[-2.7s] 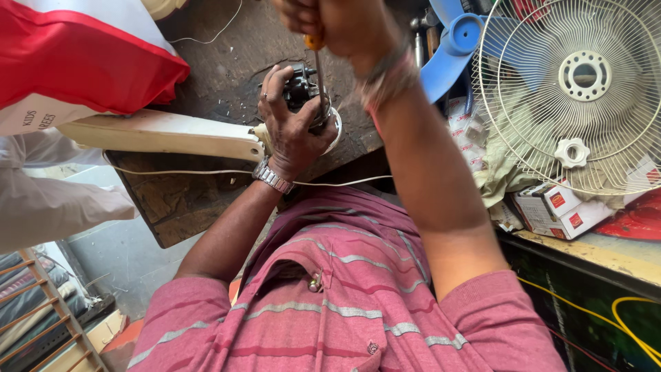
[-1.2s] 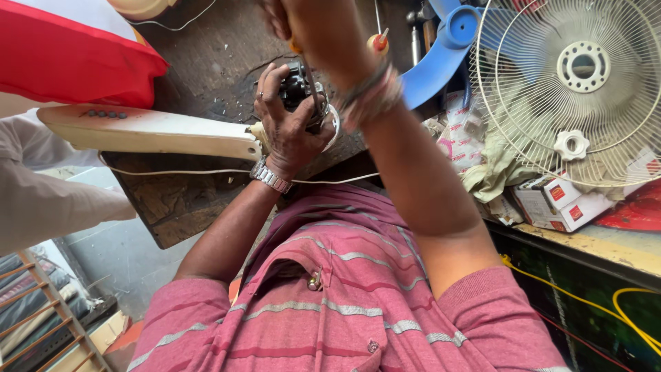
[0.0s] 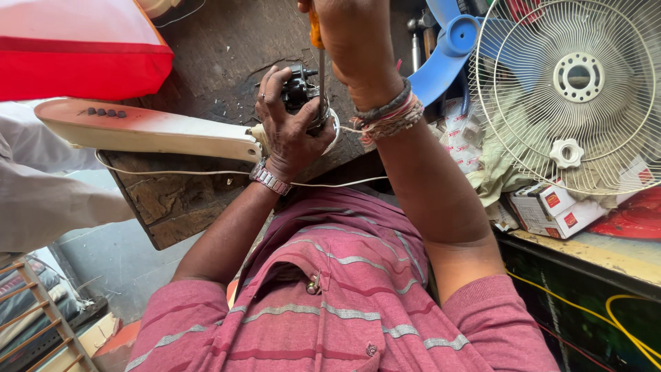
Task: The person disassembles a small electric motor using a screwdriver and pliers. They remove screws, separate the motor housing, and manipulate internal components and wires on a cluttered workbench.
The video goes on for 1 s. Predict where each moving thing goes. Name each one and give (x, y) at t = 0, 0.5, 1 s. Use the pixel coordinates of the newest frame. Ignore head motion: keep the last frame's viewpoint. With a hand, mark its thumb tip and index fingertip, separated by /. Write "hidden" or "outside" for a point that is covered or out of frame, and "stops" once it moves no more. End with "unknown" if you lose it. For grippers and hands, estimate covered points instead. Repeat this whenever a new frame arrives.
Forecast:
right hand: outside/(301, 5) outside/(298, 25) outside/(322, 9)

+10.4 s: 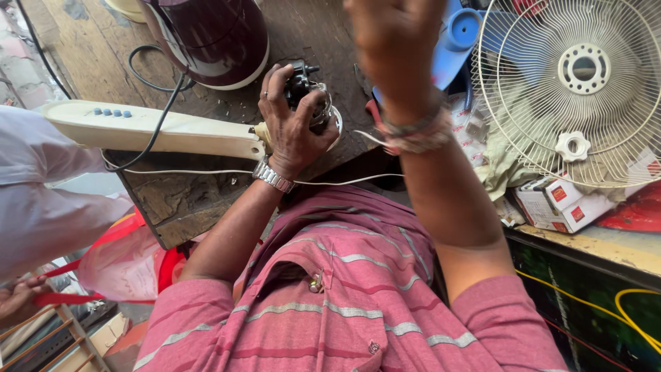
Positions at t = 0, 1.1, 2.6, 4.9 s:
orange-handled screwdriver: hidden (371, 168) (442, 156) hidden
fan motor on cream plastic stand: (304, 95) (302, 71) (327, 132) (323, 134)
left hand: (330, 117)/(320, 92) (308, 110)/(287, 71) (328, 149)/(311, 129) (350, 100)/(334, 101)

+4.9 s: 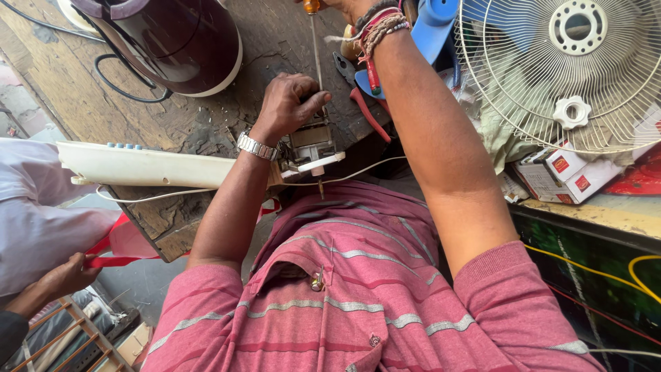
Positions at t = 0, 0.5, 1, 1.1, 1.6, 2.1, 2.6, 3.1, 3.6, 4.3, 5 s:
orange-handled screwdriver: hidden hidden hidden (308, 18) (309, 18) (310, 19) (311, 35) (378, 28) (363, 176) (353, 136) (390, 161)
fan motor on cream plastic stand: (309, 134) (308, 131) (307, 132) (308, 132) (308, 132) (308, 134) (310, 145) (325, 157) (319, 169) (303, 128) (299, 94)
left hand: (330, 97)/(315, 100) (331, 99)/(317, 99) (329, 95)/(313, 103) (328, 95)/(311, 103) (328, 95)/(309, 100) (329, 95)/(314, 101) (330, 108)/(318, 112) (343, 131)/(337, 112) (314, 173)/(284, 132) (312, 161)/(287, 93) (312, 119)/(286, 86)

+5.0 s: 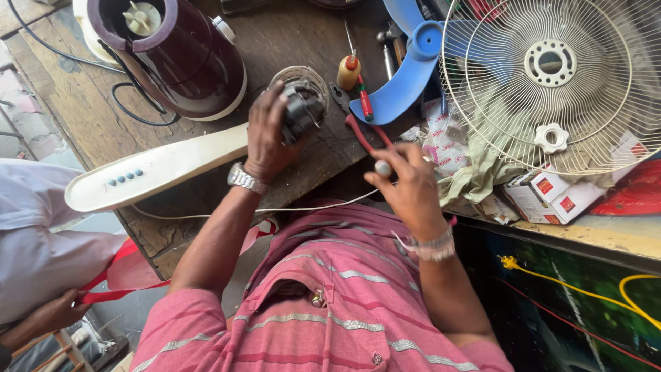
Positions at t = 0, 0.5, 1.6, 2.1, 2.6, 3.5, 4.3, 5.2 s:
orange-handled screwdriver: (383, 167) (418, 190) (369, 160) (367, 148) (367, 141) (372, 123) stops
fan motor on cream plastic stand: (297, 105) (298, 99) (302, 89) (292, 82) stops
left hand: (309, 130)/(286, 96) (311, 153)/(300, 102) (310, 91)/(299, 61) (301, 75)/(288, 52) stops
right hand: (369, 172)/(378, 149) (423, 220)/(434, 210) (374, 176)/(377, 160) (371, 161)/(372, 147) (379, 151)/(374, 142) (373, 139)/(404, 119) (383, 145)/(399, 119) (394, 136)/(399, 118)

